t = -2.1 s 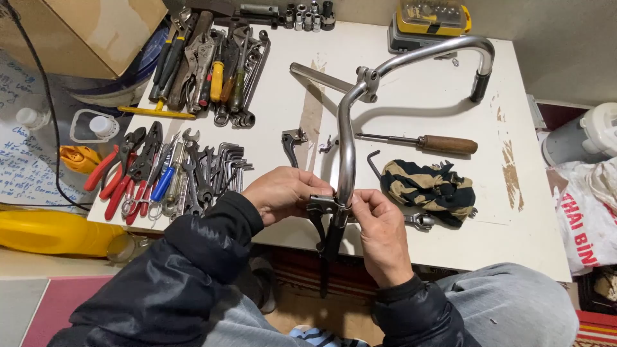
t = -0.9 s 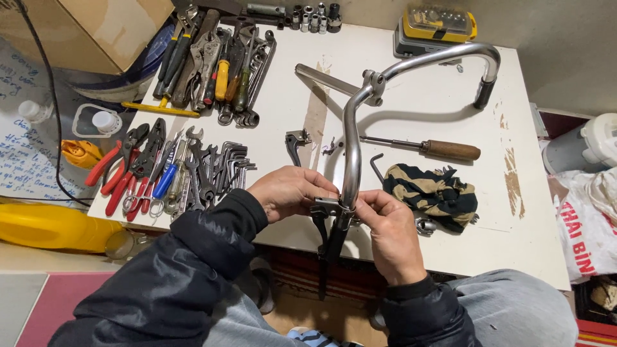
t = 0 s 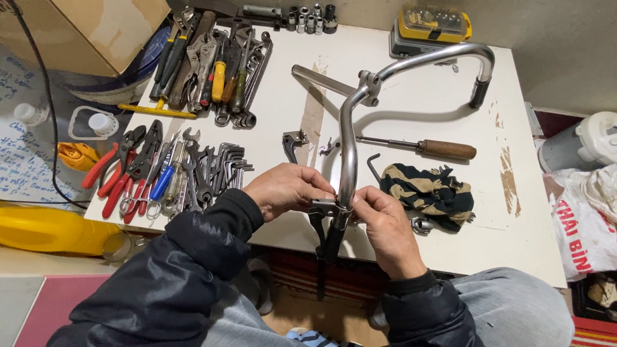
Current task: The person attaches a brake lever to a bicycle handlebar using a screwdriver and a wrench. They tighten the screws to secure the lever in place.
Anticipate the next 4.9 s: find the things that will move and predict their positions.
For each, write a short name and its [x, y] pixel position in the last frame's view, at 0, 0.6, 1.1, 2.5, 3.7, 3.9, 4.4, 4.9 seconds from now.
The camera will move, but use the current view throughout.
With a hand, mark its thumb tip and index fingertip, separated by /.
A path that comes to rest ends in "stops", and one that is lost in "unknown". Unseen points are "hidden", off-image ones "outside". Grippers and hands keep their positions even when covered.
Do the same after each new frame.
silver bicycle handlebar: [368, 89] [368, 90] [368, 89] [368, 89] [376, 82] stops
black brake lever with clamp: [321, 211] [321, 214] [321, 213] [325, 213] [316, 196] [316, 196] [318, 190] [319, 190]
left hand: [334, 200]/[332, 192] [334, 205]/[332, 198] [334, 204]/[331, 199] [345, 217]/[341, 205] [350, 214]/[329, 193] [349, 214]/[330, 193] [350, 210]/[332, 187] [355, 206]/[334, 189]
right hand: [352, 195]/[344, 206] [348, 200]/[347, 209] [346, 202]/[346, 207] [353, 207]/[354, 214] [345, 188]/[343, 199] stops

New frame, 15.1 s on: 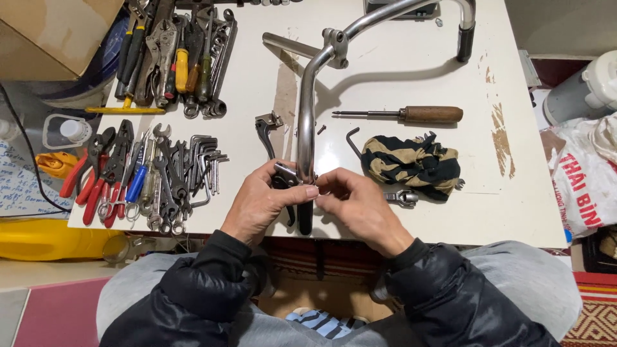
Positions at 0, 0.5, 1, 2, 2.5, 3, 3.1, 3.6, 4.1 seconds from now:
silver bicycle handlebar: [335, 48] [336, 49] [335, 50] [331, 51] [337, 33] [336, 37] [334, 37] [330, 42] [328, 50]
black brake lever with clamp: [285, 176] [292, 184] [288, 179] [286, 175] [287, 141] [288, 151] [286, 153] [286, 157] [293, 167]
wooden-handled screwdriver: [403, 114] [403, 114] [403, 114] [403, 114] [403, 114] [403, 114] [403, 114] [403, 113] [415, 105]
black and tan striped cloth: [412, 165] [412, 165] [412, 165] [399, 164] [420, 161] [425, 163] stops
small clamp screw: [316, 178] hidden hidden [315, 188] [318, 150] [318, 165] [317, 166] [315, 169] [317, 180]
left hand: [319, 193]/[305, 173] [290, 140]/[301, 169] [278, 176]/[269, 177] [291, 181]/[305, 186] [307, 158]/[311, 155] [293, 164]/[313, 164] [293, 165]/[313, 167] [294, 168]/[305, 173] [292, 177]/[312, 171]
right hand: [316, 201]/[316, 189] [297, 210]/[303, 175] [295, 212]/[299, 181] [399, 178]/[400, 157] [440, 155]/[441, 152] [453, 133]/[456, 135] [443, 132]/[446, 118] [429, 125]/[417, 107] [448, 126]/[444, 112]

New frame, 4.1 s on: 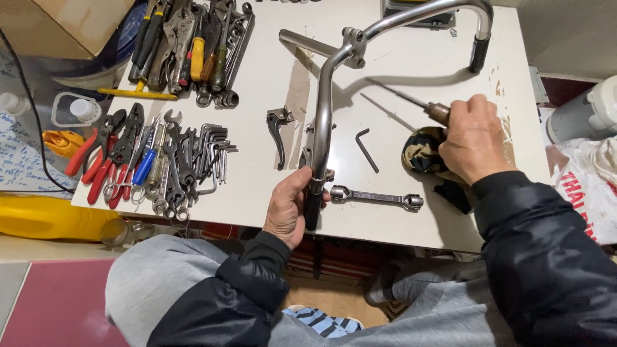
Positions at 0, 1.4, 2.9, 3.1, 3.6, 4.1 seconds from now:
silver bicycle handlebar: [353, 47] [343, 39] [335, 45] [333, 44] [330, 47] [321, 50]
black brake lever with clamp: [307, 160] [308, 144] [306, 146] [305, 146] [305, 149] [305, 153]
wooden-handled screwdriver: [430, 109] [398, 269] [406, 263] [413, 259] [407, 262] [423, 261]
small clamp screw: [330, 174] [337, 161] [337, 164] [336, 162] [339, 166] [336, 168]
left hand: [306, 169]/[325, 166] [306, 151]/[335, 161] [308, 155]/[333, 169] [306, 155]/[334, 168] [310, 159]/[331, 172] [306, 161]/[328, 166]
right hand: [460, 132]/[457, 119] [407, 310]/[424, 275] [434, 303]/[453, 266] [458, 294]/[446, 274] [433, 289]/[450, 267] [474, 273]/[435, 271]

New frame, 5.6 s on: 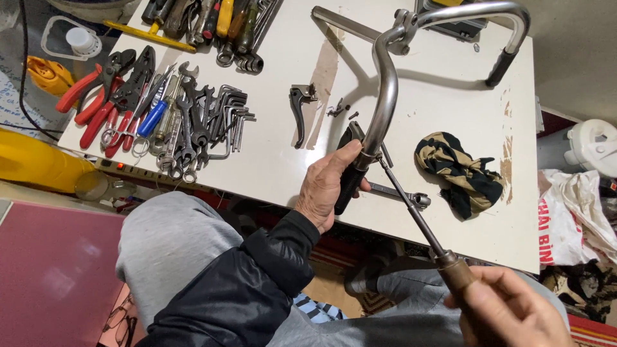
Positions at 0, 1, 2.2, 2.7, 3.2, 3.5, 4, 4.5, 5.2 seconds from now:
silver bicycle handlebar: [401, 32] [406, 36] [405, 39] [406, 39] [415, 39] [419, 39] [419, 39] [412, 36] [406, 36]
black brake lever with clamp: [352, 135] [351, 140] [348, 144] [348, 144] [353, 148] [350, 153] [347, 154] stops
wooden-handled screwdriver: [445, 258] [436, 263] [431, 264] [425, 267] [420, 265] [423, 264] [432, 263] [423, 267] [430, 262]
left hand: [357, 145]/[368, 164] [359, 146]/[377, 154] [357, 151]/[373, 157] [355, 151]/[372, 158] [348, 148]/[335, 176] [363, 130]/[363, 133] [361, 151]/[368, 159] [363, 152]/[370, 157] [359, 145]/[367, 147]
right hand: [467, 288]/[460, 277] [465, 290]/[433, 282] [435, 296]/[447, 267] [447, 298]/[425, 279] [421, 304]/[432, 274] [426, 300]/[436, 272] [439, 288]/[456, 271] [426, 304]/[443, 268] [438, 292]/[450, 263]

